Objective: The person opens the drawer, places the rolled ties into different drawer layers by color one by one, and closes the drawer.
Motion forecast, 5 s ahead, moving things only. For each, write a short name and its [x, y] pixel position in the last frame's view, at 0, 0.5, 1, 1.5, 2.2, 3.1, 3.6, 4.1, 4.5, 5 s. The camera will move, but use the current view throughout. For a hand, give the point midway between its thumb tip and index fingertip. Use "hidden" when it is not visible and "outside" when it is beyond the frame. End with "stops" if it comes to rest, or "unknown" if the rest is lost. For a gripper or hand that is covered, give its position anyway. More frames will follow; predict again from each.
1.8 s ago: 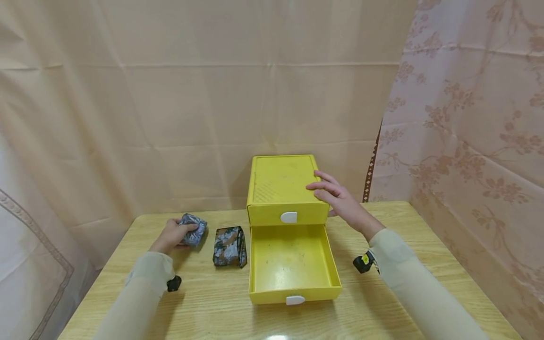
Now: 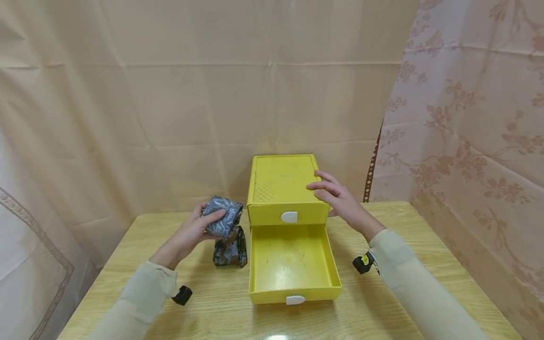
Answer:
rolled blue-gray leaf-patterned tie: [223, 216] [225, 214] [224, 215] [239, 225] [264, 238] [274, 238] [279, 240] [284, 243] [286, 246] [285, 255]
left hand: [220, 206] [224, 206] [222, 206] [237, 211] [260, 224] [273, 224] [277, 228] [284, 228] [288, 231] [287, 241]

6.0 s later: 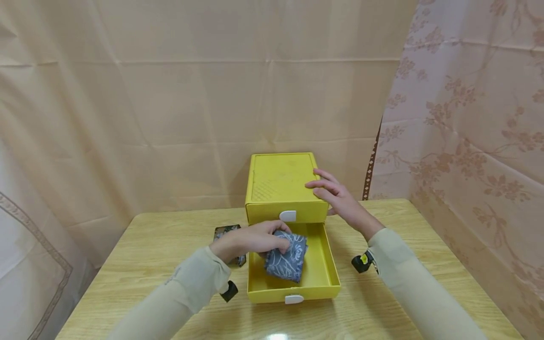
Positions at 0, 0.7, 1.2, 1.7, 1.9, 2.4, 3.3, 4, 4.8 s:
left hand: [291, 242] [293, 243] [293, 244] [291, 245] [290, 243] [290, 246] [291, 261] [294, 264] [297, 267]

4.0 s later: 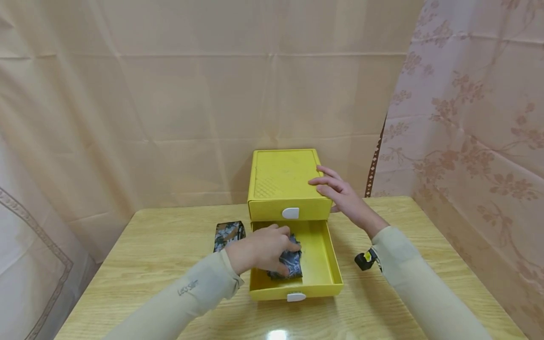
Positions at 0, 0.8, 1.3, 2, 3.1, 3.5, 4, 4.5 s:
left hand: [297, 262] [300, 265] [318, 275] [325, 319] [314, 301] [315, 300] [315, 300] [309, 303]

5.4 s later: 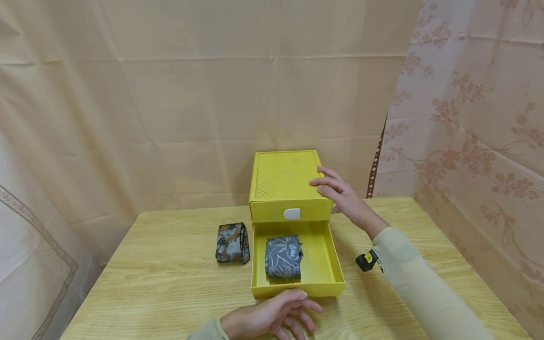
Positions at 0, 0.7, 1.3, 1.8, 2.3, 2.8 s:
yellow drawer with white handle: [297, 262] [295, 255] [294, 248] [293, 243] [292, 240] [291, 238]
left hand: [310, 303] [309, 286] [307, 271] [305, 259] [304, 252] [304, 246]

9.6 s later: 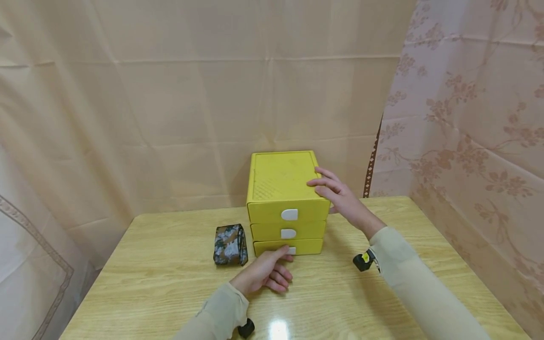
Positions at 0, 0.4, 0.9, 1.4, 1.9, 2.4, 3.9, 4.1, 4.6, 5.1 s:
yellow drawer with white handle: [288, 246] [288, 246] [288, 247] [288, 247] [288, 249] [289, 252] [291, 264] [291, 267] [291, 271] [293, 275]
left hand: [291, 254] [291, 254] [291, 254] [291, 254] [292, 257] [292, 262] [294, 291] [293, 297] [294, 309] [297, 319]

